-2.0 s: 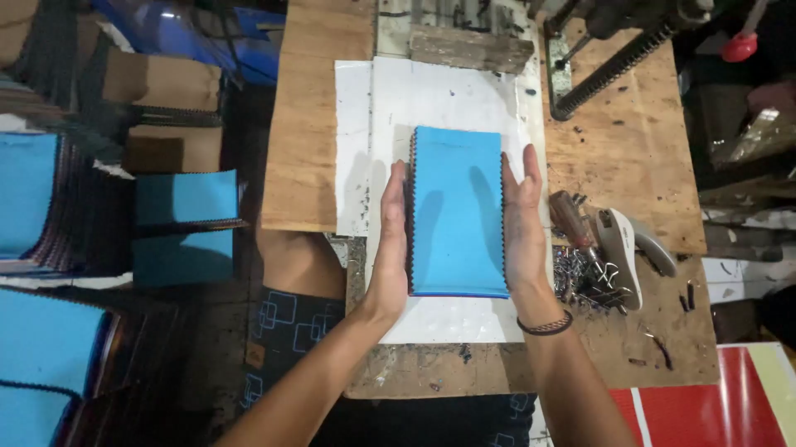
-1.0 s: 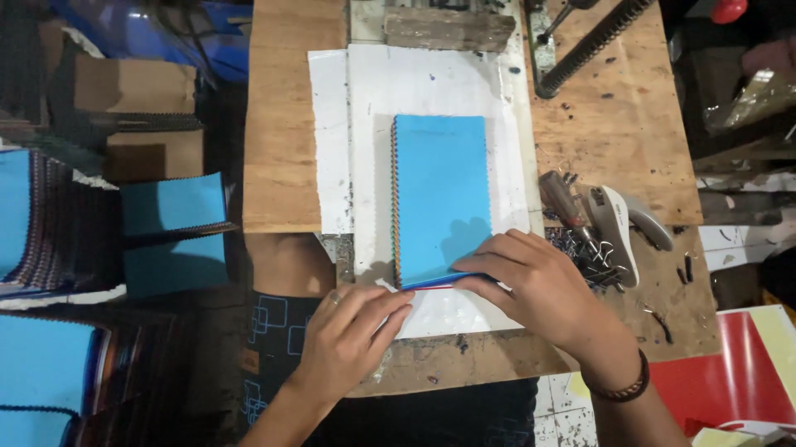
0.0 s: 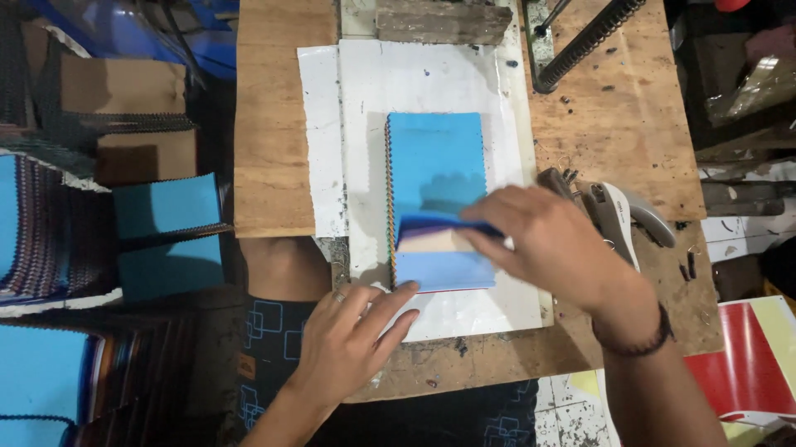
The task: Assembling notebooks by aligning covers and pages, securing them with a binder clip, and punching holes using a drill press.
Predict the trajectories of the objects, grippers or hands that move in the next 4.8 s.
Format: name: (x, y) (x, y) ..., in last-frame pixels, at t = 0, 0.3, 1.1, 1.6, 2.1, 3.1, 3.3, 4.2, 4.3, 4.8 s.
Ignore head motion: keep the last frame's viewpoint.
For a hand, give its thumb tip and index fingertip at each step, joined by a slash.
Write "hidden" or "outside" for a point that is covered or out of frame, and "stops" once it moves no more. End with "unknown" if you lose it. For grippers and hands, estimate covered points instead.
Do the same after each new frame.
black binder clip: hidden hidden hidden hidden hidden (429, 324) (425, 317) (411, 296) (414, 296) (470, 302)
left hand: (416, 312)/(412, 289) (394, 314)/(387, 276) (388, 306)/(393, 289) (390, 273)/(394, 323) (397, 287)/(396, 301) (412, 334)/(393, 284) (403, 308)/(393, 285) (405, 278)/(379, 305) (405, 278)/(386, 304) (404, 283)/(385, 302)
right hand: (459, 237)/(457, 221) (450, 209)/(455, 185) (431, 281)/(433, 255) (425, 300)/(426, 267) (591, 266)/(607, 248) (443, 354)/(428, 330) (436, 342)/(418, 356) (409, 339)/(411, 363) (412, 337)/(413, 362) (454, 310)/(437, 336)

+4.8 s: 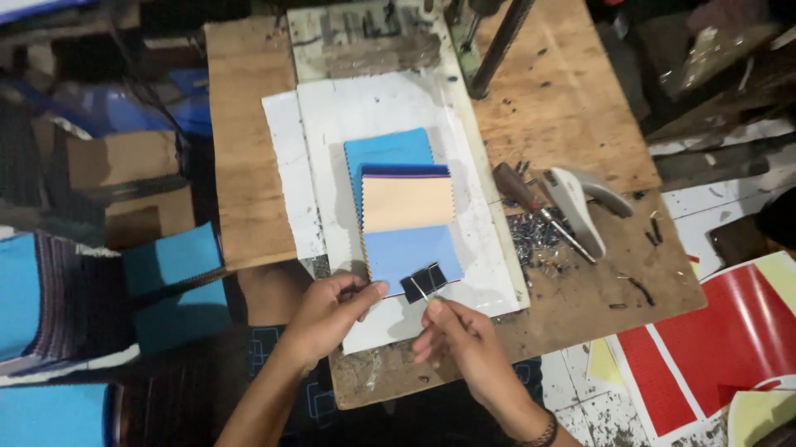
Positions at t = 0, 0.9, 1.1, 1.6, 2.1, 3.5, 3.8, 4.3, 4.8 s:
blue-covered stack of zigzag-edged sheets: (402, 211) (404, 211) (402, 212) (402, 209) (401, 211) (375, 251) (376, 252) (368, 255) (390, 233)
grey and white plier stapler: (580, 209) (580, 209) (580, 209) (580, 209) (580, 209) (361, 219) (355, 219) (346, 221) (347, 230)
left hand: (384, 286)/(371, 307) (387, 284)/(368, 312) (384, 284)/(373, 308) (406, 205)/(364, 163) (372, 241)/(364, 210) (322, 214)/(330, 201) (328, 215)/(324, 215) (326, 214)/(328, 214) (328, 210)/(329, 223)
right hand: (432, 303)/(422, 330) (420, 297)/(404, 321) (442, 299)/(428, 296) (438, 192)/(450, 157) (450, 223)/(440, 213) (373, 237)/(360, 202) (373, 233)/(361, 214) (356, 236)/(355, 200) (364, 244)/(350, 215)

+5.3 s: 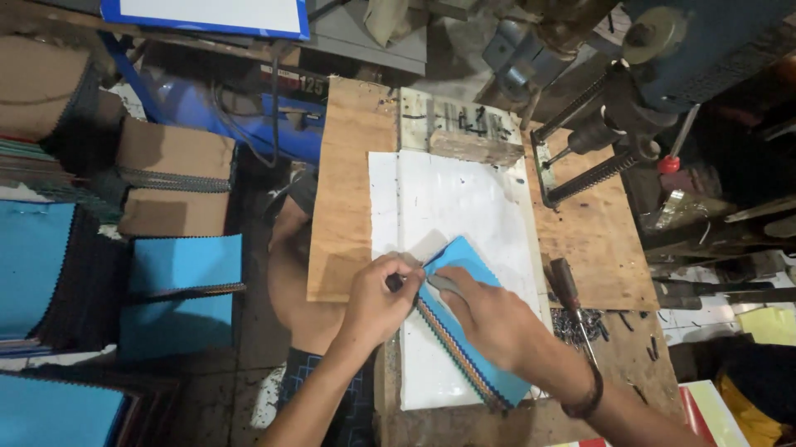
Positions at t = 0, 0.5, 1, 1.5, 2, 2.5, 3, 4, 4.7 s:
blue-covered stack of zigzag-edged sheets: (473, 323) (482, 311) (474, 320) (472, 323) (476, 317) (482, 317) (478, 331) (477, 328) (493, 321)
grey and white plier stapler: (453, 291) (458, 296) (453, 290) (452, 292) (455, 297) (458, 295) (458, 288) (456, 283) (567, 271)
left hand: (420, 270)/(415, 285) (422, 269)/(412, 284) (418, 271)/(406, 286) (416, 271)/(414, 282) (420, 275)/(412, 291) (418, 273)/(411, 291) (421, 287)/(431, 263) (427, 288)/(425, 255) (431, 304)/(437, 278)
right hand: (443, 298)/(439, 277) (457, 310)/(449, 278) (449, 302)/(440, 274) (441, 301)/(440, 276) (453, 307)/(441, 281) (461, 303)/(453, 279) (452, 304)/(440, 275) (454, 292)/(447, 278) (577, 272)/(565, 264)

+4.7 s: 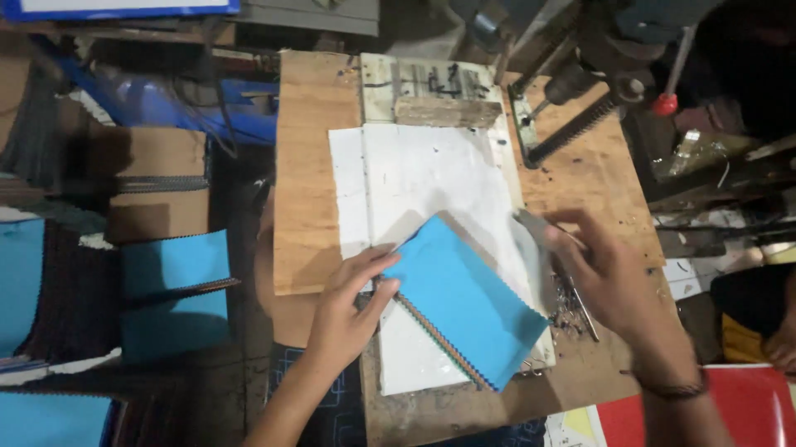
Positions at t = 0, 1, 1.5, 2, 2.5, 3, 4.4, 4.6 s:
blue-covered stack of zigzag-edged sheets: (463, 298) (460, 299) (470, 293) (473, 285) (461, 290) (449, 289) (426, 274) (433, 276)
black binder clip: hidden (667, 361) (667, 361) (667, 361) (667, 361) (667, 361) (487, 387) (517, 374)
grey and white plier stapler: (545, 236) (599, 330) stops
left hand: (395, 287)/(401, 258) (482, 349)/(406, 316) (430, 260)/(389, 236) (453, 223)/(403, 203) (423, 325)/(403, 271) (415, 380)/(424, 348) (378, 336)/(384, 336) (382, 327)/(385, 332)
right hand: (551, 237)/(541, 229) (524, 334)/(514, 303) (531, 290)/(517, 246) (515, 240)/(510, 211) (515, 308)/(512, 263) (483, 386)/(485, 349) (457, 213)/(469, 232) (465, 215)/(493, 229)

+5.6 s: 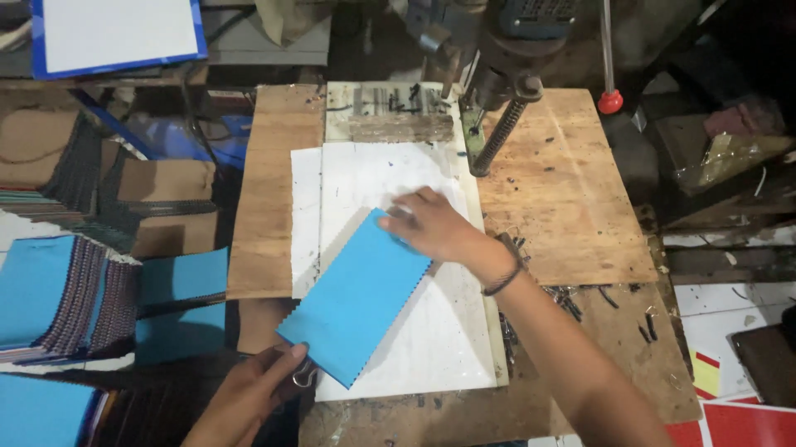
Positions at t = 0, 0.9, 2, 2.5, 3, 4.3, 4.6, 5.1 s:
blue-covered stack of zigzag-edged sheets: (357, 296) (357, 296) (427, 227) (422, 169) stops
black binder clip: (305, 372) (302, 371) (344, 237) (349, 168) (344, 161) stops
left hand: (299, 342)/(314, 342) (300, 336)/(304, 347) (369, 217)/(356, 232) (368, 149)/(353, 163) (370, 142)/(357, 152) (371, 198)/(367, 175) stops
right hand: (381, 219)/(393, 205) (434, 210)/(427, 216) (484, 198)/(492, 194) (490, 156)/(491, 154) (478, 158)/(478, 156) (484, 161)/(485, 159) (477, 159)/(479, 155) (485, 160)/(485, 163)

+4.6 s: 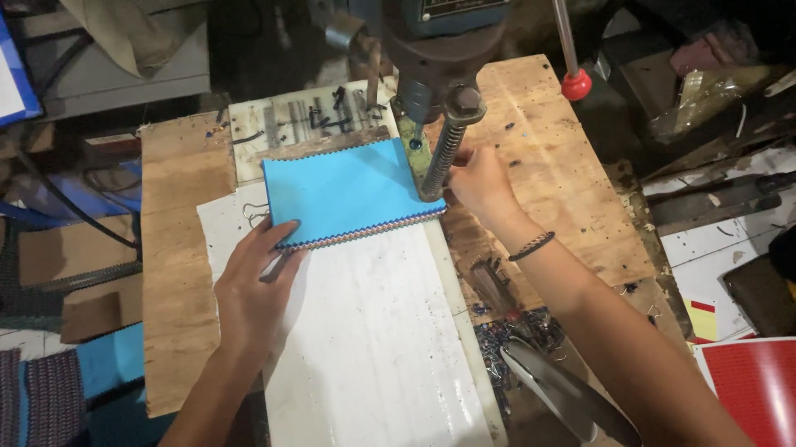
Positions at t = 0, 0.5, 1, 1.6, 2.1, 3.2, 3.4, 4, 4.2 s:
drill press feed handle with red knobs: (567, 47) (567, 47) (567, 47) (567, 47) outside hidden hidden outside outside
left hand: (302, 254)/(290, 226) (304, 256)/(288, 225) (369, 253)/(343, 190) (366, 242)/(333, 172) stops
right hand: (426, 169)/(427, 162) (436, 168)/(436, 170) (431, 168)/(433, 164) (464, 183)/(470, 169) outside unknown

